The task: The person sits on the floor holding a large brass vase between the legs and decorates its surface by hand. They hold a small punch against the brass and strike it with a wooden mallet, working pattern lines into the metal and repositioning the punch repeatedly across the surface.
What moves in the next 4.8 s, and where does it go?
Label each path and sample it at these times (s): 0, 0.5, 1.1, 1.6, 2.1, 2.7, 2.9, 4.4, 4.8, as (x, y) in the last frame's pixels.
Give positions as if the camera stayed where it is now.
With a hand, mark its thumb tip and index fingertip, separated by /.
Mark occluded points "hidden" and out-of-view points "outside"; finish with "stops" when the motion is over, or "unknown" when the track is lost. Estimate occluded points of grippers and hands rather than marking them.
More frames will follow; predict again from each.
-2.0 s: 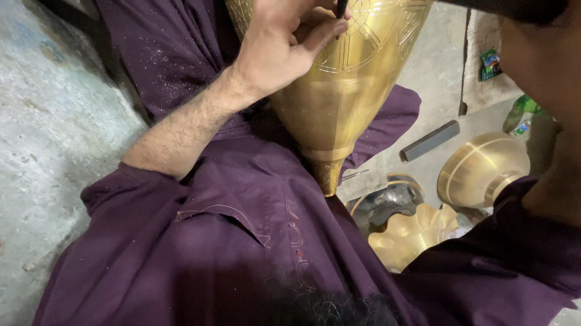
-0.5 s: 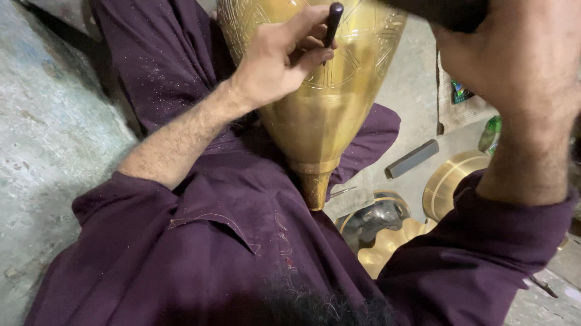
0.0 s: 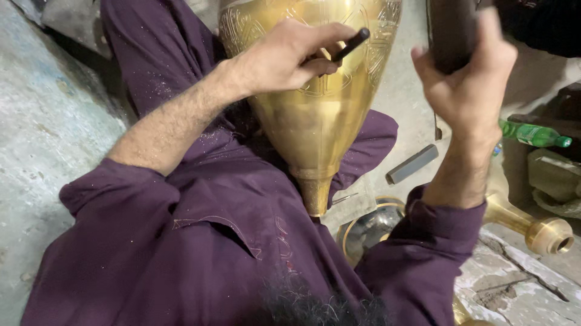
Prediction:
small dark metal punch: (348, 47) (365, 63) (357, 89) (349, 80) (337, 72) (313, 55) (301, 63) (343, 58) (357, 75)
wooden bar mallet: (452, 32) (424, 84) (404, 113) (419, 98) (450, 83) (402, 36) (379, 34) (459, 78) (482, 100)
left hand: (334, 69)/(356, 34) (342, 78)/(376, 56) (336, 95)/(372, 85) (329, 93)/(359, 72) (327, 88)/(347, 61) (315, 71)/(314, 35) (308, 74)/(297, 49) (324, 77)/(346, 43) (335, 88)/(368, 64)
right hand: (418, 52)/(458, 37) (417, 103)/(438, 98) (400, 135)/(417, 131) (421, 118)/(440, 115) (427, 105)/(451, 93) (454, 61)/(473, 35) (446, 62)/(459, 37) (452, 88)/(463, 73) (428, 99)/(451, 94)

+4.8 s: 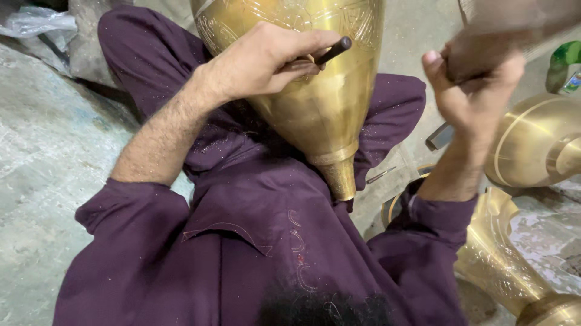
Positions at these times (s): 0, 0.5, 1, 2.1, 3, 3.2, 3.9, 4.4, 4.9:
small dark metal punch: (330, 53) (345, 74) (347, 90) (353, 111) (356, 73) (355, 60) (305, 32) (288, 45) (293, 40)
wooden bar mallet: (490, 41) (410, 94) (439, 127) (404, 152) (422, 86) (468, 80) (434, 2) (419, 16) outside
left hand: (313, 72)/(338, 38) (321, 85)/(357, 70) (318, 91)/(357, 91) (323, 105)/(364, 125) (332, 83)/(371, 65) (334, 76)/(370, 51) (305, 56)/(305, 15) (304, 60)/(286, 34) (306, 62)/(292, 30)
right hand: (425, 56)/(449, 44) (405, 108)/(427, 97) (400, 120)/(415, 120) (386, 120)/(401, 124) (421, 108)/(443, 96) (434, 96)/(454, 85) (482, 28)/(500, 1) (438, 28)/(462, 12) outside

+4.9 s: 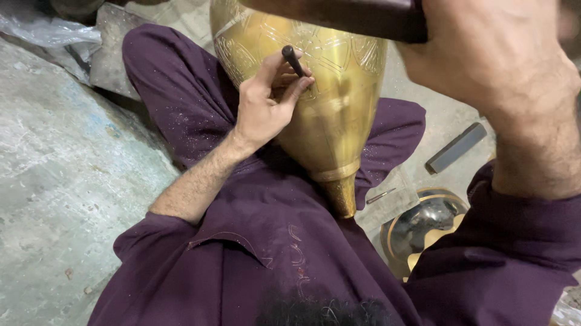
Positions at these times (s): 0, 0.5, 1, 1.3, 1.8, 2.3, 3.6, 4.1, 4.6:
small dark metal punch: (294, 63) (285, 70) (305, 60) (314, 60) (332, 66) (339, 78) (308, 59) (310, 56) (319, 56)
wooden bar mallet: (363, 14) (337, 28) (397, 14) (404, 27) (420, 52) (414, 82) hidden hidden hidden
left hand: (305, 83)/(294, 55) (298, 82)/(285, 58) (309, 82)/(307, 50) (309, 81)/(313, 43) (320, 86)/(335, 53) (322, 97)/(349, 69) (310, 78)/(305, 44) (312, 79)/(308, 45) (316, 80)/(316, 45)
right hand: (419, 27)/(434, 5) (396, 28)/(408, 9) (429, 31)/(444, 2) (437, 48)/(445, 25) (427, 78)/(441, 65) (420, 99)/(436, 92) unknown

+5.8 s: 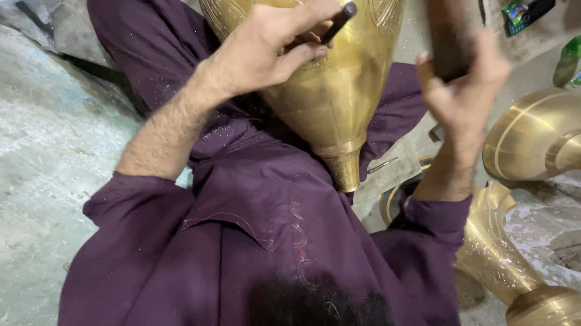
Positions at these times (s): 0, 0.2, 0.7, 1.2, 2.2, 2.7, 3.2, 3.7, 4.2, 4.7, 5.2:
small dark metal punch: (336, 25) (315, 30) (306, 33) (288, 40) (284, 24) (274, 30) (303, 18) (345, 27) (359, 70) (357, 53) (349, 36)
wooden bar mallet: (448, 38) (409, 16) (364, 12) (312, 6) (414, 1) outside (364, 26) (398, 45) (409, 107) (431, 83) (403, 53)
left hand: (320, 50)/(340, 11) (313, 52)/(311, 10) (310, 50)/(305, 15) (298, 50)/(284, 29) (298, 43)/(285, 6) (294, 45)/(273, 22) (307, 39)/(302, 3) (323, 50)/(350, 16) (329, 75)/(371, 69) (329, 66)/(373, 48) (326, 56)/(361, 28)
right hand: (427, 63)/(449, 52) (456, 31)/(474, 13) unknown

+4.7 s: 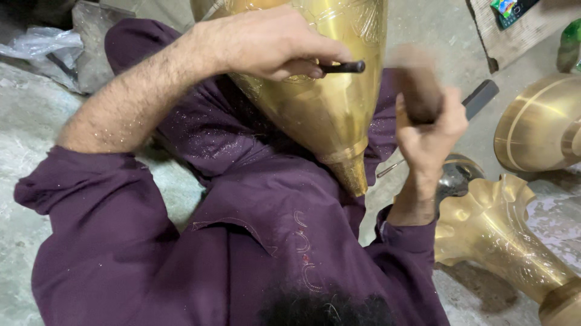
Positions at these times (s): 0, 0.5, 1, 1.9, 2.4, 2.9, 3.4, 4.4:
small dark metal punch: (340, 68) (332, 53) (338, 68) (271, 44) (285, 40) (301, 35) (318, 30) (343, 35)
wooden bar mallet: (419, 86) (390, 61) (435, 90) (386, 18) (251, 53) (342, 21) (410, 32) (387, 77)
left hand: (317, 82)/(354, 62) (313, 73)/(341, 45) (315, 81)/(348, 62) (286, 57)/(273, 29) (280, 75)/(256, 60) (290, 63)/(282, 39) (311, 53)/(321, 14) (320, 58)/(353, 24)
right hand: (402, 103)/(422, 91) (397, 87)/(418, 72) (418, 87)/(430, 86) (423, 31)/(429, 12) (376, 66)/(360, 43) (404, 4)/(426, 6) (397, 63)/(427, 52) (390, 98)/(410, 85)

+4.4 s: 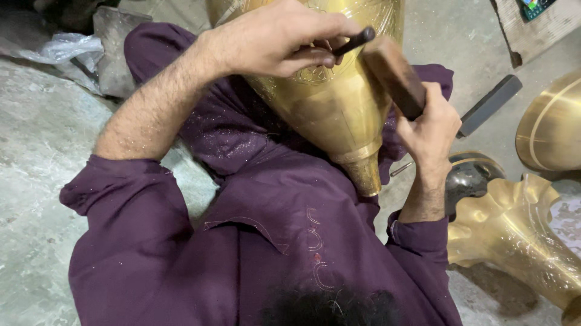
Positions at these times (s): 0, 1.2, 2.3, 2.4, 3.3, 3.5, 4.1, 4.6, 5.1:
small dark metal punch: (351, 43) (287, 39) (283, 41) (286, 48) (284, 51) (288, 52) (304, 41) (287, 24) (322, 11)
wooden bar mallet: (397, 79) (409, 29) outside (372, 11) outside outside outside outside (416, 37)
left hand: (330, 65)/(361, 33) (297, 55)/(287, 29) (295, 59)/(283, 33) (294, 60)/(281, 35) (296, 61)/(280, 42) (299, 62)/(286, 41) (304, 59)/(295, 27) (294, 44)/(293, 10) (315, 41)/outside
right hand: (401, 99)/(420, 87) (438, 47)/(450, 28) (424, 7)/(435, 11) (416, 4)/(430, 7) outside outside outside (439, 11)/outside (417, 75)/(438, 56)

